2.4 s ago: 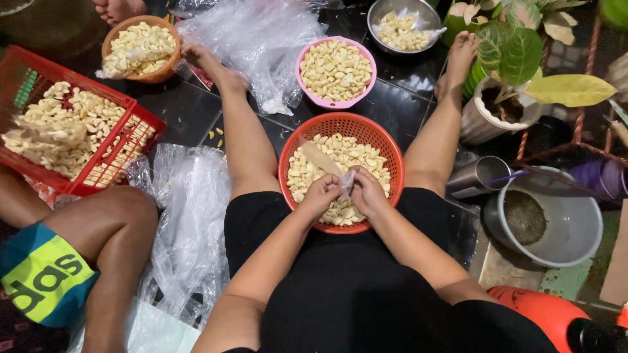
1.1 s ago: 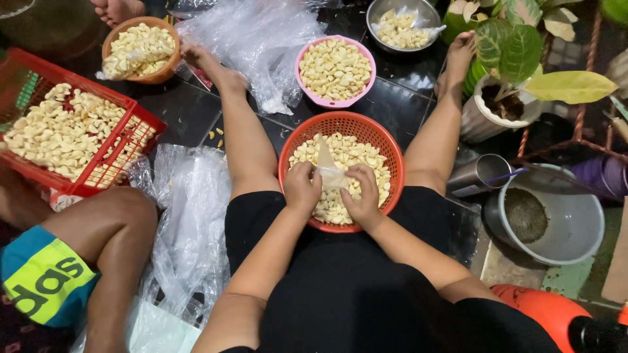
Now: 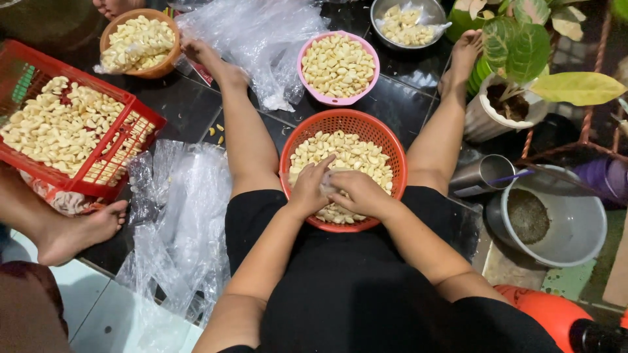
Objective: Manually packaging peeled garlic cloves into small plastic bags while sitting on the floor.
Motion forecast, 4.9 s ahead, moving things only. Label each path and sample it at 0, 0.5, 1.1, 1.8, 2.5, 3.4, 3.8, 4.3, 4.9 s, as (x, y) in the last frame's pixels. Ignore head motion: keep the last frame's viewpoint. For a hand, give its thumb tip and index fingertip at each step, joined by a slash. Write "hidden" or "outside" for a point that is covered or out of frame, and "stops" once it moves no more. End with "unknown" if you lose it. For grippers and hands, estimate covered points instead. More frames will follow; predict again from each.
small clear plastic bag: (328, 182) (308, 173) (291, 171) (302, 177) (286, 174) (295, 172) (304, 171) (317, 163) (332, 164)
left hand: (339, 198)/(334, 156) (319, 164)/(303, 152) (292, 163)/(281, 154) (306, 163)/(291, 150) (303, 174)/(279, 156) (313, 176)/(294, 160) (318, 176)/(303, 163) (327, 169)/(314, 161) (334, 170)/(327, 156)
right hand: (331, 192)/(326, 182) (331, 181)/(344, 158) (366, 143)/(379, 127) (388, 140)/(394, 142) (305, 169)/(303, 141) (302, 166)/(307, 158) (310, 174)/(317, 168) (323, 176)/(326, 162) (358, 152)/(348, 147)

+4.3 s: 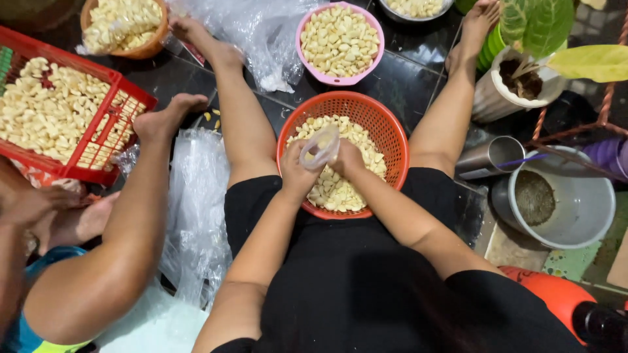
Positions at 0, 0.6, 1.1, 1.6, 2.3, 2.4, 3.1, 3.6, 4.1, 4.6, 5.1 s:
small clear plastic bag: (320, 150) (334, 150) (333, 155) (345, 160) (340, 168) (340, 167) (349, 167) (349, 170) (347, 163) (337, 160) (334, 156)
handful of peeled garlic cloves: hidden (368, 151) (358, 164) (371, 137) (376, 129) (380, 128) (374, 127) (361, 137) (344, 154) (333, 159) (332, 161)
left hand: (330, 155)/(316, 148) (337, 156)/(329, 141) (338, 156)/(326, 143) (356, 163)/(339, 151) (343, 155)/(340, 154) (337, 152)/(337, 149) (361, 170)/(339, 130) (367, 171)/(343, 124) (363, 169)/(334, 122) (349, 165)/(325, 135) (346, 161)/(322, 136)
right hand: (324, 161)/(327, 147) (362, 137)/(352, 132) (348, 166)/(341, 158) (380, 122)/(366, 111) (387, 118)/(371, 113) (392, 115)/(373, 113) (399, 115)/(374, 106) (383, 132)/(362, 118) (392, 138)/(360, 126) (421, 88)/(426, 78) (340, 169)/(341, 136)

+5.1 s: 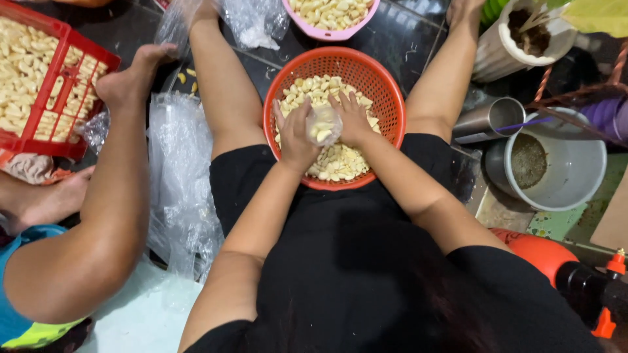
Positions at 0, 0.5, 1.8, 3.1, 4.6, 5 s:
small clear plastic bag: (323, 126) (321, 132) (313, 118) (328, 123) (308, 120) (330, 131)
left hand: (336, 132)/(309, 104) (323, 136)/(319, 120) (305, 119)/(307, 98) (320, 122)/(322, 95) (301, 125)/(301, 98) (320, 128)/(325, 100)
right hand: (329, 138)/(329, 101) (325, 149)/(329, 122) (337, 120)/(340, 114) (382, 71)/(360, 67) (351, 101)/(346, 103) (358, 75)/(345, 76)

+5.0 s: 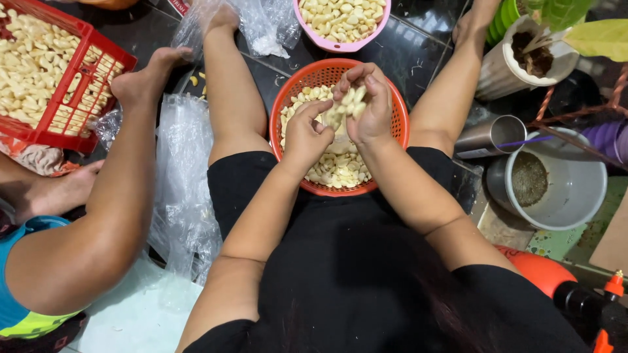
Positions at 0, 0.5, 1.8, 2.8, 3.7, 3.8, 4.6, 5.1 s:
small clear plastic bag: (336, 132) (327, 119) (302, 110) (308, 132) (296, 152) stops
pink plastic bowl: (341, 18) (341, 18) outside (365, 52) (393, 26) (374, 29) (288, 80) (62, 23)
left hand: (326, 129)/(332, 102) (318, 127)/(325, 102) (283, 122)/(288, 96) (286, 140)/(290, 113) (297, 132)/(274, 96) (301, 125)/(282, 74) (279, 127)/(253, 108) (41, 57)/(19, 65)
right hand: (366, 78)/(353, 79) (378, 29)/(385, 24) (402, 45)/(415, 16) (407, 78)/(426, 54) (413, 79)/(427, 76) (401, 81)/(410, 77) (378, 109)/(361, 104) (386, 104)/(376, 97)

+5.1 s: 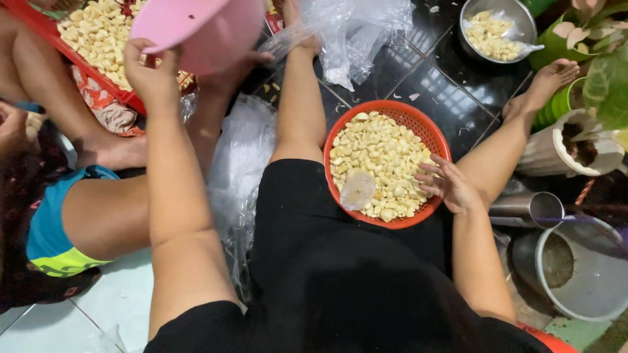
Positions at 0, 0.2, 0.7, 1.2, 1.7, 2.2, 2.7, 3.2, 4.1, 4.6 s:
small clear plastic bag: (357, 189) (357, 189) (357, 189) (357, 189) (357, 189) (357, 189) (357, 175) (368, 174) (382, 162) (371, 171)
pink plastic bowl: (199, 27) (127, 6) outside (65, 4) (412, 46) (463, 46) (434, 70) stops
left hand: (175, 49)/(158, 51) (84, 3)/(103, 19) (66, 26)/(100, 32) (68, 35)/(98, 23) (368, 96)/(356, 82) (349, 137)/(347, 119) (348, 196)/(339, 165) (349, 168)/(349, 166) (371, 144)/(380, 140) (382, 154)/(372, 125)
right hand: (443, 163)/(431, 155) (444, 160)/(433, 154) (439, 162)/(430, 159) (439, 162)/(430, 158) (442, 117)/(440, 103) (457, 88)/(469, 89) (440, 74)/(453, 71) (380, 171)/(388, 147) (413, 142)/(410, 143) (380, 170)/(372, 144)

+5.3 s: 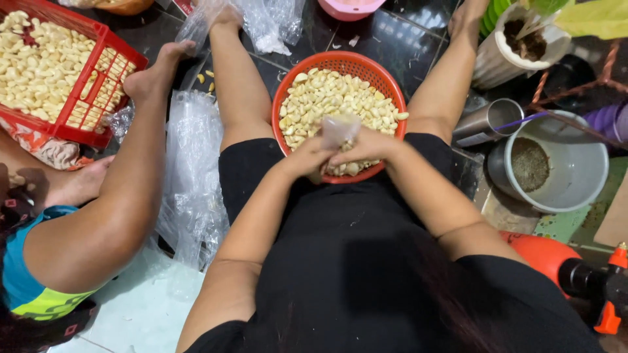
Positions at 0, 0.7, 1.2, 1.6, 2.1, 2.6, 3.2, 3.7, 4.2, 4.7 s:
small clear plastic bag: (338, 137) (321, 167) (331, 149) (309, 120) (327, 129) (333, 140) (339, 141) (340, 139) (345, 141) (333, 157)
left hand: (335, 151)/(333, 158) (333, 167)/(329, 165) (333, 142)/(334, 144) (292, 102)/(292, 100) (321, 121)/(323, 116) (343, 154)/(334, 136) (345, 164)/(341, 127) (351, 162)/(342, 134) (352, 179)/(351, 129) (356, 178)/(347, 141)
right hand: (332, 161)/(321, 132) (338, 148)/(328, 140) (351, 122)/(337, 108) (298, 136)/(301, 150) (329, 113)/(329, 112) (327, 121)/(336, 117) (340, 122)/(343, 123) (339, 129)/(346, 129) (351, 120)/(352, 117) (328, 150)/(321, 136)

